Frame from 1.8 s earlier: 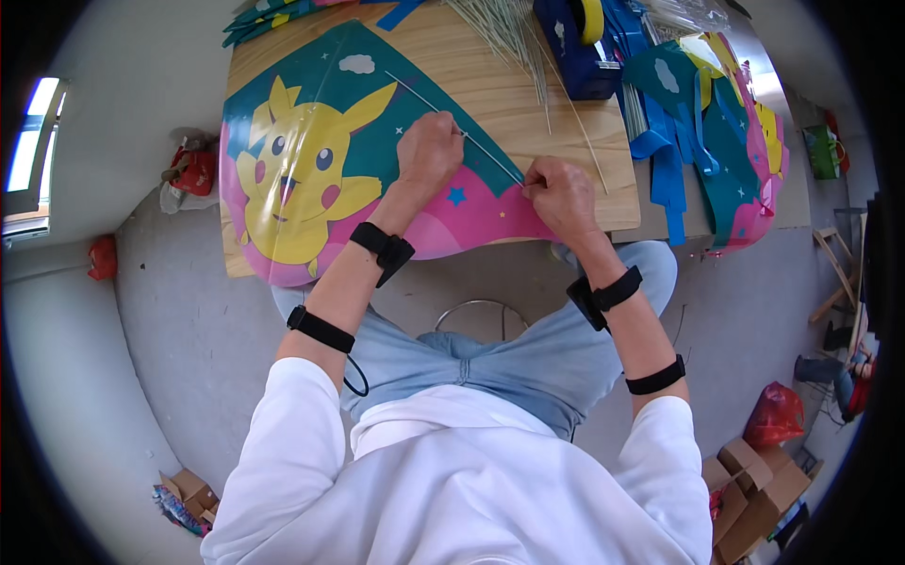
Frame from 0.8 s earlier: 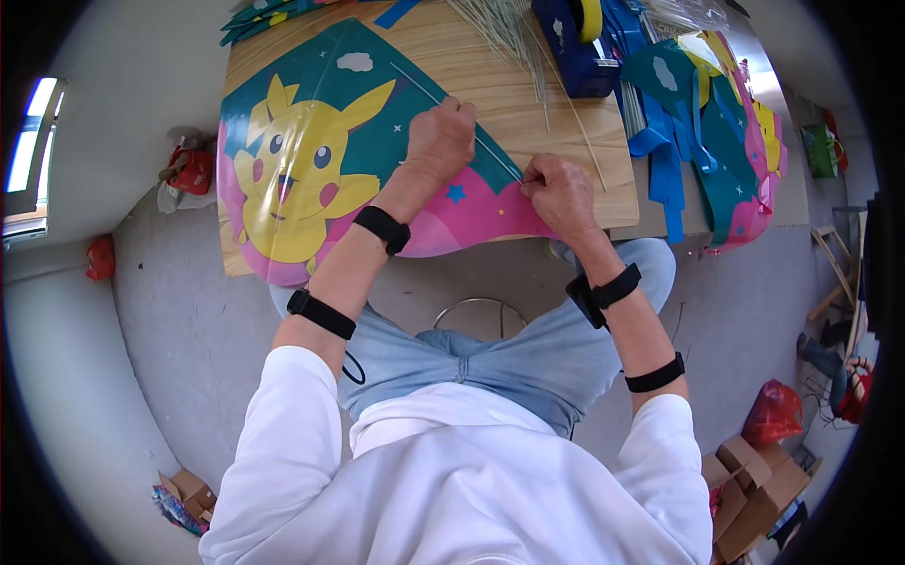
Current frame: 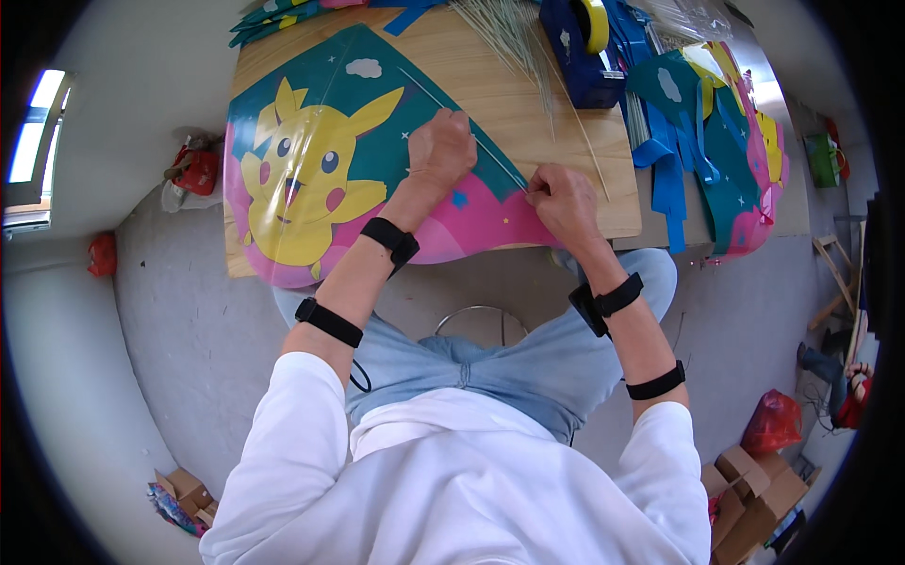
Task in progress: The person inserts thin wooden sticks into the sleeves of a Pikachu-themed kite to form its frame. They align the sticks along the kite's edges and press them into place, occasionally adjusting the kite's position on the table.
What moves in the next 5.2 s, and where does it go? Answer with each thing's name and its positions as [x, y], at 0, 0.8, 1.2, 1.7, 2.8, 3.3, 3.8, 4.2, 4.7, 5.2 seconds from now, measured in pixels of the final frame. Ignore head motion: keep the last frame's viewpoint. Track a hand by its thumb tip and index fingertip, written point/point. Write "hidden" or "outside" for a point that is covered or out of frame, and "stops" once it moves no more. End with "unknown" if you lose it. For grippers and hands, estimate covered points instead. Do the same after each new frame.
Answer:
left hand: [466, 134]/[462, 134] [464, 135]/[459, 136] [464, 133]/[458, 134] [464, 132]/[459, 134] [470, 134]/[464, 136] [463, 140]/[451, 139] [459, 192]/[448, 187] [449, 199]/[439, 193] [472, 173]/[472, 172] [455, 182]/[453, 180]
right hand: [537, 194]/[537, 192] [534, 197]/[538, 193] [534, 196]/[536, 190] [534, 197]/[537, 191] [535, 200]/[540, 194] [579, 159]/[589, 158] [529, 77]/[535, 74] [531, 70]/[536, 68] [575, 141]/[575, 153] [564, 110]/[571, 103]

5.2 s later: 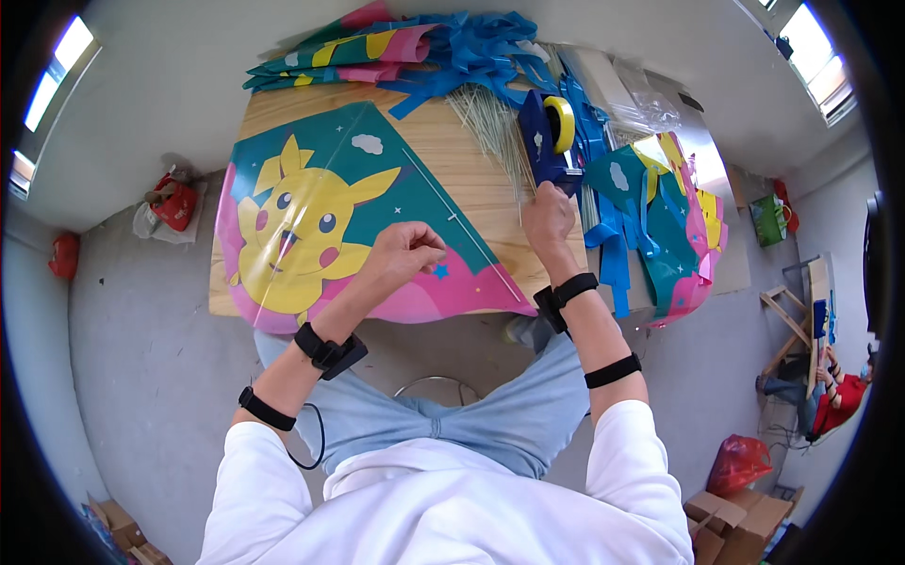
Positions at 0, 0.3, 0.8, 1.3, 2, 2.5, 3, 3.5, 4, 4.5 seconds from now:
thin plain stick: hidden hidden [502, 141] [517, 166] [530, 274] [473, 265] [493, 264] [585, 307] [601, 325] [602, 337]
strip of clear tape: hidden hidden hidden hidden hidden [574, 171] [575, 173] [603, 299] [608, 334] [604, 314]
yellow tape roll: [560, 123] [560, 123] [560, 123] [560, 123] [560, 123] [560, 123] [560, 126] [569, 132] [579, 150] [560, 126]
left hand: [443, 253]/[440, 252] [439, 266]/[441, 264] [432, 269]/[434, 266] [431, 250]/[436, 248] [522, 246]/[521, 251] [472, 269]/[469, 273] [490, 266]/[488, 270] [582, 297]/[581, 299] [591, 296]/[590, 300] [596, 319]/[593, 322]
right hand: [531, 200]/[538, 194] [519, 171]/[524, 167] [514, 160]/[520, 156] [530, 203]/[532, 207] [555, 363]/[553, 370] [579, 163]/[580, 165] [582, 171]/[585, 174] [626, 440]/[623, 441] [624, 442]/[621, 444] [614, 448]/[615, 442]

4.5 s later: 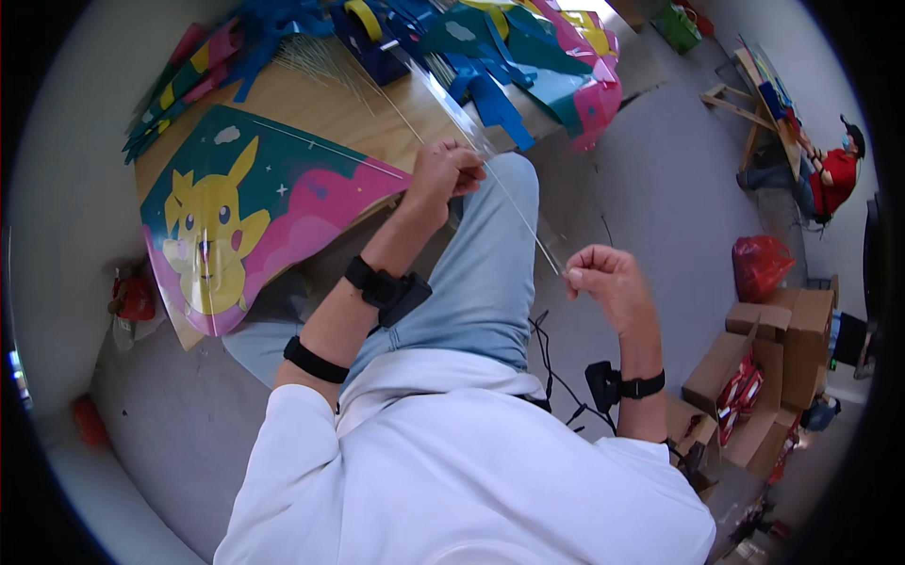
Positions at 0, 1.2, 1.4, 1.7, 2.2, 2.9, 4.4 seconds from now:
thin plain stick: [484, 165] [341, 109] [353, 112] [353, 112] [353, 112] [353, 112] [465, 163]
strip of clear tape: [478, 144] [470, 142] [470, 136] [470, 138] [462, 133] [463, 134] [474, 150]
left hand: [479, 155]/[478, 159] [340, 106]/[336, 106] [356, 64]/[353, 47] [364, 32]/[369, 17] [378, 24]/[365, 10] [368, 33]/[366, 15] [459, 139]/[454, 146]
right hand: [573, 274]/[572, 269] [581, 284]/[584, 278] [584, 284]/[588, 280] [580, 278]/[584, 275] [559, 267]/[560, 264] [560, 263]/[561, 261] [557, 264]/[552, 259]

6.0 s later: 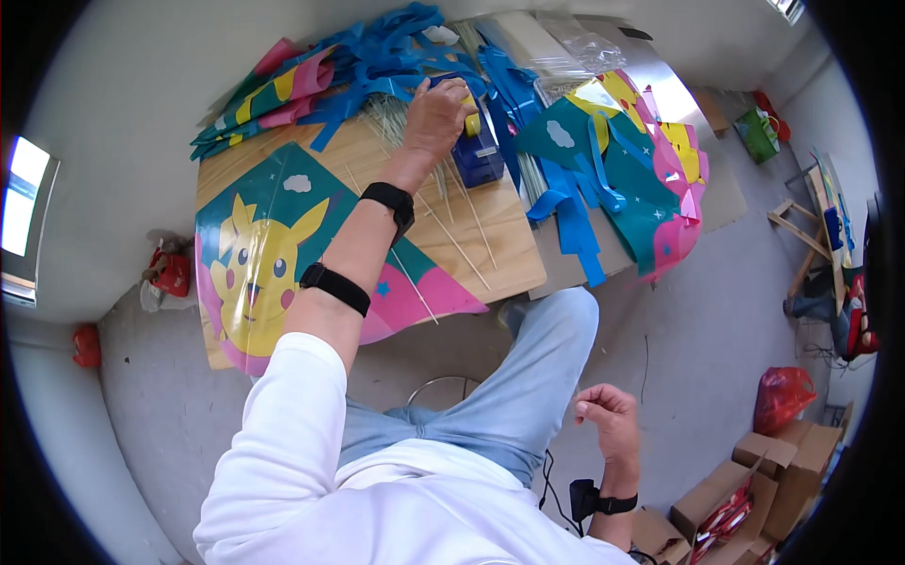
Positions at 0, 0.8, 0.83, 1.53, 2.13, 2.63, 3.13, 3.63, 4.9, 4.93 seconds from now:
thin plain stick: [433, 215] [433, 215] [433, 215] [433, 215] [421, 212] [428, 214] [524, 298] [532, 296] [529, 275] [530, 275]
strip of clear tape: [534, 254] [532, 256] [531, 256] [532, 257] [541, 275] [540, 276] [533, 289] [532, 281] [532, 274] [532, 273]
left hand: [473, 110]/[468, 93] [461, 120]/[467, 100] [459, 121]/[465, 102] [422, 199]/[409, 203] [415, 194]/[412, 204] [409, 182]/[411, 187] [514, 269]/[512, 270] [523, 273]/[520, 275] [480, 159]/[480, 165] [481, 158]/[482, 164]
right hand: [583, 406]/[581, 403] [581, 399]/[580, 393] [581, 398]/[580, 392] [584, 398]/[582, 391] [582, 397]/[581, 383] [584, 398]/[582, 386] [580, 403]/[579, 391] [579, 405]/[578, 394] [587, 398]/[586, 393] [586, 398]/[586, 392]

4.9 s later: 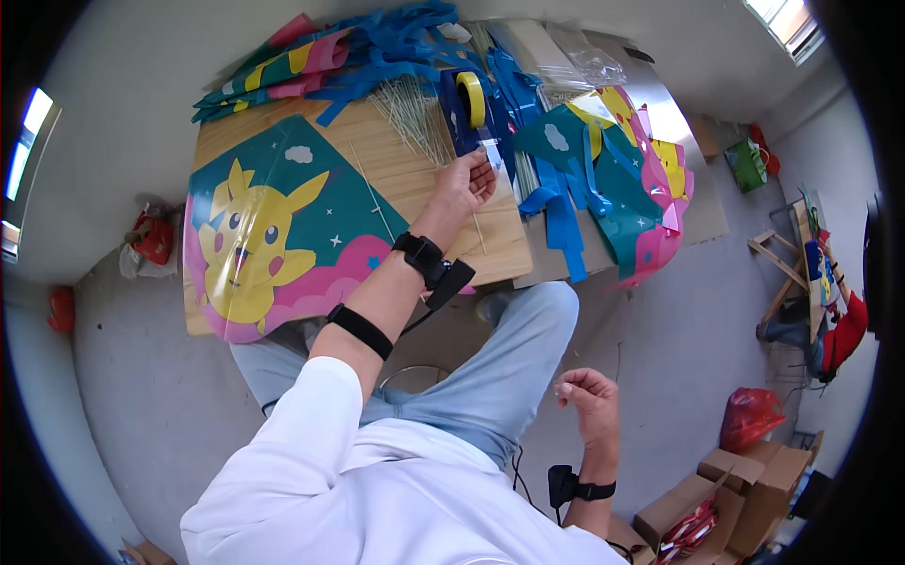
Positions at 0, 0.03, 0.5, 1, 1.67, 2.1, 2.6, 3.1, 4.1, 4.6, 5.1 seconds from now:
thin plain stick: [520, 261] [521, 261] [524, 274] [408, 230] [286, 280] [250, 250] [248, 224] [250, 226] [232, 236] stops
strip of clear tape: [522, 261] [522, 261] [524, 274] [411, 237] [294, 283] [253, 251] [253, 225] [255, 226] [236, 237] stops
left hand: [484, 151]/[483, 157] [485, 150]/[485, 155] [494, 159]/[488, 162] [307, 96]/[310, 92] [187, 218]/[191, 214] [129, 221]/[135, 216] [131, 218]/[143, 211] [133, 220]/[144, 213] [120, 229]/[127, 226] stops
right hand: [565, 386]/[565, 381] [565, 386]/[565, 381] [565, 383]/[564, 381] [504, 349]/[505, 346] [418, 340]/[421, 337] [376, 272]/[377, 268] [373, 238]/[376, 237] [374, 238]/[378, 236] [349, 246]/[353, 242] stops

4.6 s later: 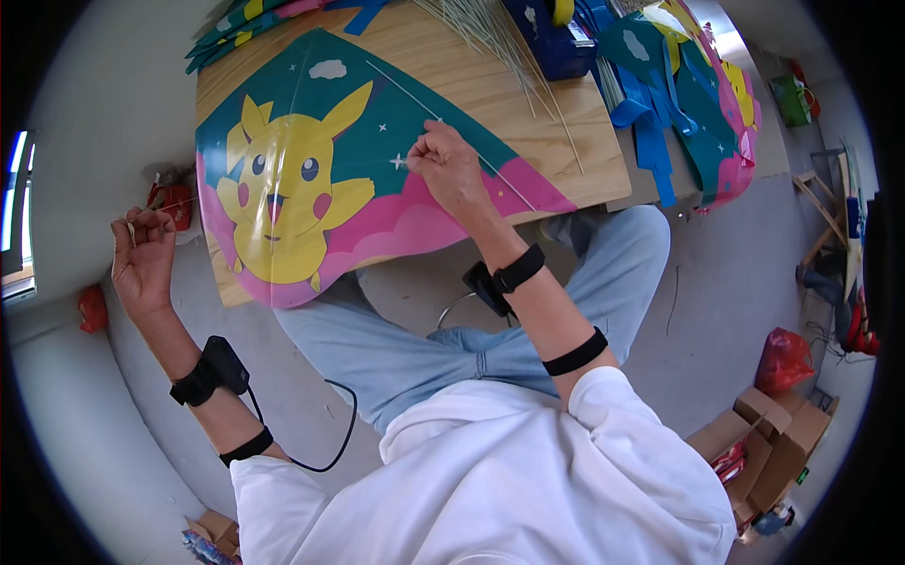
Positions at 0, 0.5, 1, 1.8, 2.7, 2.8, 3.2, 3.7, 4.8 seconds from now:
thin plain stick: [262, 188] [258, 184] [257, 184] [261, 178] [294, 203] [314, 214] [366, 214] [378, 210] [264, 168]
strip of clear tape: [266, 188] [263, 184] [263, 183] [267, 178] [300, 203] [320, 216] [372, 218] [384, 213] [268, 168]
left hand: [116, 225]/[122, 219] [115, 230]/[121, 224] [115, 227]/[120, 221] [117, 225]/[122, 219] [125, 216]/[133, 208] [133, 211]/[143, 203] [161, 192]/[165, 185] [170, 180]/[175, 173] [101, 197]/[107, 195]
right hand: [410, 164]/[415, 158] [413, 166]/[419, 161] [413, 167]/[418, 161] [414, 167]/[418, 160] [453, 209]/[456, 202] [477, 232]/[480, 226] [514, 245]/[518, 241] [523, 245]/[527, 239] [405, 157]/[406, 149]

